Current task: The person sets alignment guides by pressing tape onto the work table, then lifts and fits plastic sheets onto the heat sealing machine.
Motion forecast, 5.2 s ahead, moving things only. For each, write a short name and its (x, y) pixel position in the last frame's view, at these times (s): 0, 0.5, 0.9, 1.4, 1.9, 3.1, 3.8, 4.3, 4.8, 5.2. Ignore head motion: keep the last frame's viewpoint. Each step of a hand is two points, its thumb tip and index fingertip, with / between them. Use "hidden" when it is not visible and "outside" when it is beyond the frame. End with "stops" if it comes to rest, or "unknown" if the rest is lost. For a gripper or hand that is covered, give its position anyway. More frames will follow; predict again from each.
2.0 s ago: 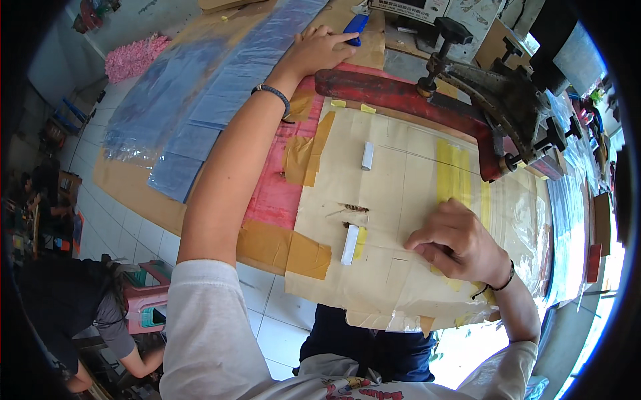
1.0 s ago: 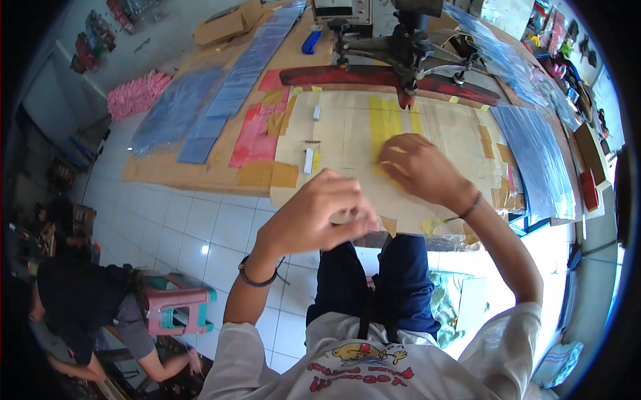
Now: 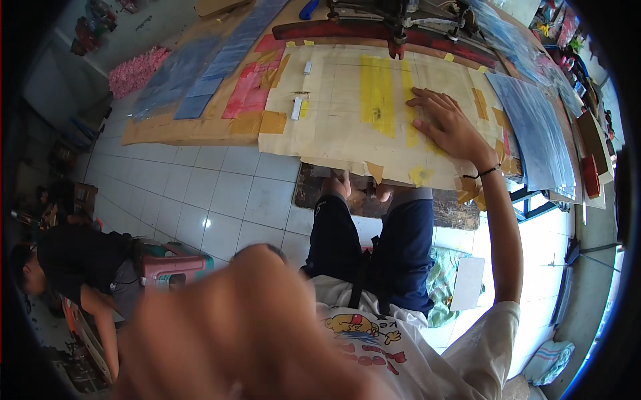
clear plastic sheet: (379, 128) (393, 119) (391, 111) (391, 112) (410, 142) hidden (388, 120) (390, 116) stops
left hand: (222, 332)/(213, 338) (360, 101)/(340, 69) (359, 85)/(339, 62) (352, 78)/(332, 61) (381, 124)/(367, 101) (368, 193)/(384, 139) (349, 106)/(341, 78) (359, 98)/(341, 65) (356, 91)/(337, 63) (347, 80)/(339, 62)
right hand: (430, 127)/(428, 110) (436, 104)/(437, 84) unknown

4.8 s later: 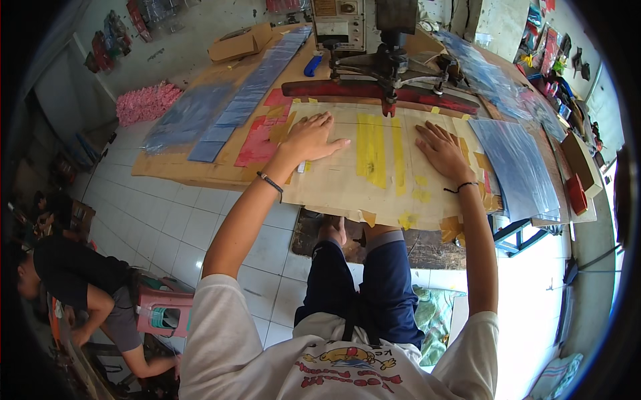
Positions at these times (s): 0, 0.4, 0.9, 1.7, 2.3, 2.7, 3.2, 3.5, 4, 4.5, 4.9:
left hand: (345, 142)/(328, 115) (337, 132)/(329, 114) (322, 125)/(325, 115) (318, 122)/(323, 117) (327, 130)/(324, 120) (328, 125)/(321, 120) (320, 127)/(318, 123) (319, 129)/(318, 128) (316, 124)/(316, 120) (306, 152)/(309, 144) (310, 161)/(309, 151)
right hand: (418, 142)/(420, 127) (416, 138)/(418, 124) (419, 134)/(419, 124) (423, 131)/(423, 124) (420, 134)/(421, 126) (422, 134)/(422, 124) (428, 139)/(427, 134) (431, 145)/(429, 144) (431, 150)/(428, 146) (446, 170)/(443, 164) (449, 169)/(447, 165)

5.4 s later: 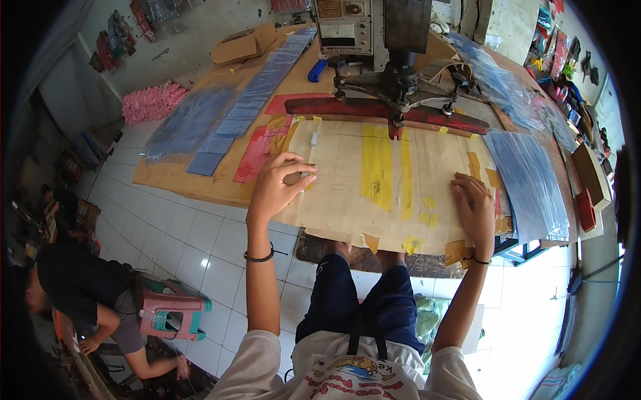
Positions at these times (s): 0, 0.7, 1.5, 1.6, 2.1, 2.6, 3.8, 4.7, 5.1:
clear plastic sheet: (383, 180) (383, 180) (383, 180) (383, 180) (383, 180) (383, 180) (391, 212) (397, 218) (388, 220)
left hand: (312, 178)/(311, 168) (309, 175)/(310, 167) (307, 169)/(307, 164) (307, 168)/(306, 165) (306, 168)/(305, 165) (306, 167)/(308, 165) (338, 174)/(340, 167) (396, 195)/(390, 172) (345, 183)/(356, 179)
right hand: (459, 189)/(457, 184) (459, 188)/(457, 184) (459, 189)/(457, 185) (459, 189)/(457, 185) (459, 189)/(457, 185) (460, 187)/(458, 183) (430, 200)/(435, 189) (418, 188)/(417, 167) (444, 189)/(441, 189)

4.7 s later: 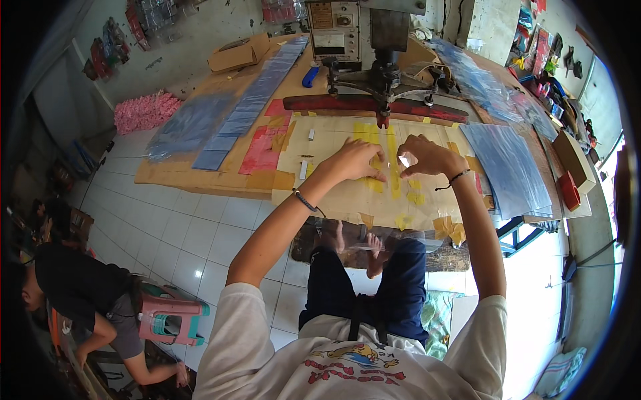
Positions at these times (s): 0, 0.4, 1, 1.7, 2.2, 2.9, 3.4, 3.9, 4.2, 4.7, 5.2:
clear plastic sheet: (386, 203) (377, 203) (378, 207) (377, 180) (373, 169) stops
left hand: (383, 181)/(376, 163) (337, 173)/(346, 169) (351, 195)/(343, 166) (358, 158)/(337, 134) (357, 140)/(335, 117) (337, 134)/(320, 117) (335, 133)/(317, 115) (332, 136)/(314, 117) (321, 140)/(314, 122) (310, 138)/(315, 125) (309, 136)/(309, 134)
right hand: (403, 175)/(400, 157) (426, 173)/(422, 174) (415, 191)/(419, 165) (406, 154)/(414, 141) (395, 137)/(409, 125) (399, 139)/(404, 127) (396, 140)/(402, 127) unknown

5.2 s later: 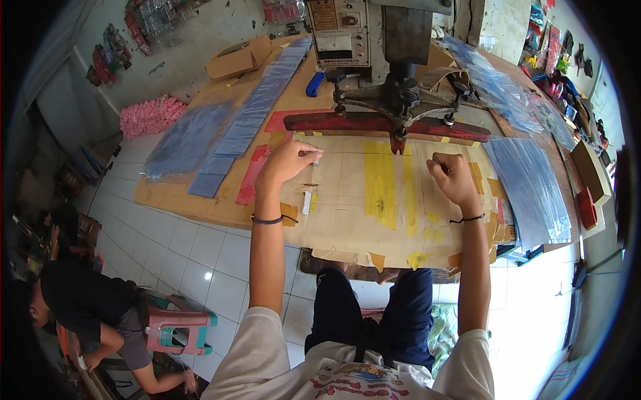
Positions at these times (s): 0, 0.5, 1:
right hand: (430, 162)/(443, 173) (422, 173)/(422, 158) (420, 176)/(422, 158)

